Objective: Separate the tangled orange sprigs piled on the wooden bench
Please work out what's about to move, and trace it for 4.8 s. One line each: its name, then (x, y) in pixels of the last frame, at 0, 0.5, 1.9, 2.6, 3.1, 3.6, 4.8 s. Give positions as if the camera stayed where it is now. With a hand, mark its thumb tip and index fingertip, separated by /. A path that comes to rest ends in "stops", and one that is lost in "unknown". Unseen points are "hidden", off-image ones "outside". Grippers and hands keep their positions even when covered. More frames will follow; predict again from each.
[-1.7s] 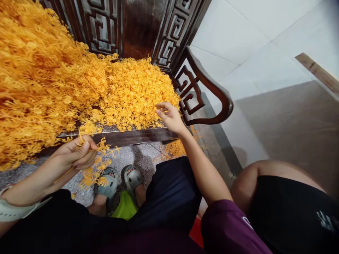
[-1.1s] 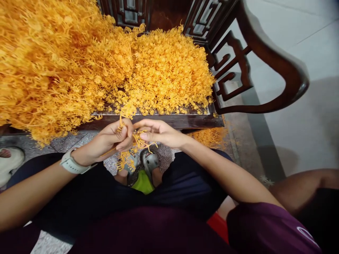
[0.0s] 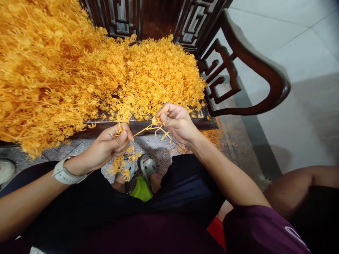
orange plastic flower sprig: (130, 137) (113, 132) (123, 153) (125, 137) (136, 144) (141, 138) (133, 144)
left hand: (127, 134)/(129, 142) (110, 120)/(112, 128) (131, 153)/(132, 160) (135, 143)/(135, 151) (143, 162)/(130, 167) (135, 146)/(135, 134) (132, 147)/(117, 156)
right hand: (165, 108)/(169, 111) (168, 145)/(163, 142) (191, 90)/(189, 93) (177, 98)/(174, 98) (139, 144)/(136, 141) (159, 110)/(161, 124) (168, 137)/(176, 149)

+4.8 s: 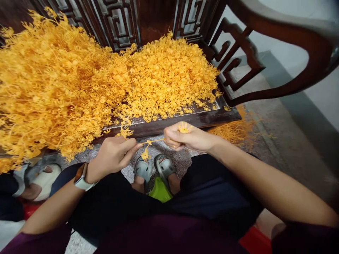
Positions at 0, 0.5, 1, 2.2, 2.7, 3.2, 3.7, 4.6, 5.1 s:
orange plastic flower sprig: (139, 143) (141, 141) hidden (160, 102) (158, 91) (150, 101) (113, 86) (156, 104) (147, 96)
right hand: (167, 133)/(181, 145) (179, 157)/(168, 149) (198, 175)/(188, 168) (179, 41)/(180, 67) (167, 61)/(174, 66) (209, 20)/(204, 43) (173, 38)/(165, 58) (167, 58)/(171, 64) (168, 72)/(175, 70)

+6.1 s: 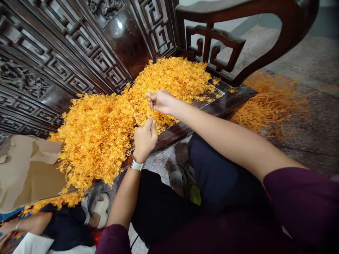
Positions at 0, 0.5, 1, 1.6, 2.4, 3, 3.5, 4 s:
orange plastic flower sprig: (151, 117) (154, 115) (144, 122) (137, 120) (152, 118) (153, 120) (151, 138) (128, 115)
left hand: (154, 122)/(153, 130) (158, 120)/(156, 126) (148, 122)/(148, 130) (141, 120)/(141, 129) (155, 124)/(153, 134) (154, 126)/(152, 138) (152, 138)/(152, 148) (135, 118)/(136, 130)
right hand: (148, 97)/(149, 94) (153, 95)/(152, 93) (151, 93)/(154, 93) (146, 90)/(146, 98) (146, 85)/(149, 95) (149, 86)/(151, 96) (160, 58)/(165, 72) (166, 137)/(177, 146)

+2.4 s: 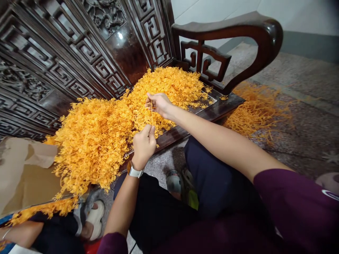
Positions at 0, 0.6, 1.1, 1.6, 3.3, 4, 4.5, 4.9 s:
orange plastic flower sprig: (150, 121) (151, 123) (149, 140) (128, 118) hidden hidden hidden hidden
left hand: (153, 128)/(151, 137) (153, 129)/(150, 140) (150, 141)/(150, 150) (134, 121)/(135, 133) unknown
right hand: (145, 91)/(148, 101) (148, 92)/(150, 101) (158, 69)/(163, 80) (163, 140)/(174, 149) (170, 167)/(170, 165) unknown

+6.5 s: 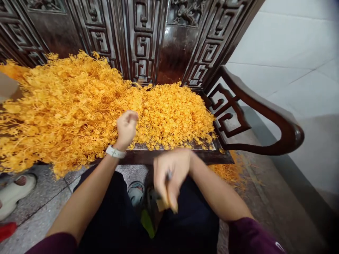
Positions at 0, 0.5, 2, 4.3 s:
orange plastic flower sprig: (132, 109) (120, 116) (128, 112) hidden
left hand: (139, 112)/(139, 120) (108, 104)/(116, 112) (122, 96)/(125, 104) unknown
right hand: (163, 221)/(164, 204) (186, 103)/(179, 109) (191, 99)/(178, 115) (220, 173)/(211, 169)

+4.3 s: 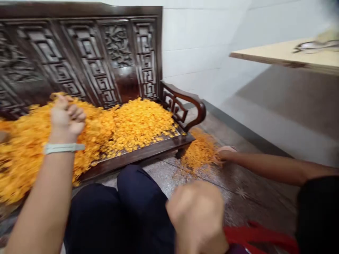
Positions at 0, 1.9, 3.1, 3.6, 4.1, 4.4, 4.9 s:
orange plastic flower sprig: hidden (65, 136) (62, 137) (82, 140) (101, 161) (102, 160) (85, 170)
right hand: (149, 135)/(151, 138) (105, 144)/(119, 159) (110, 237)/(116, 229) (124, 144)/(120, 144) (108, 156)/(106, 155) (105, 157)/(112, 158) (92, 202)/(95, 207)

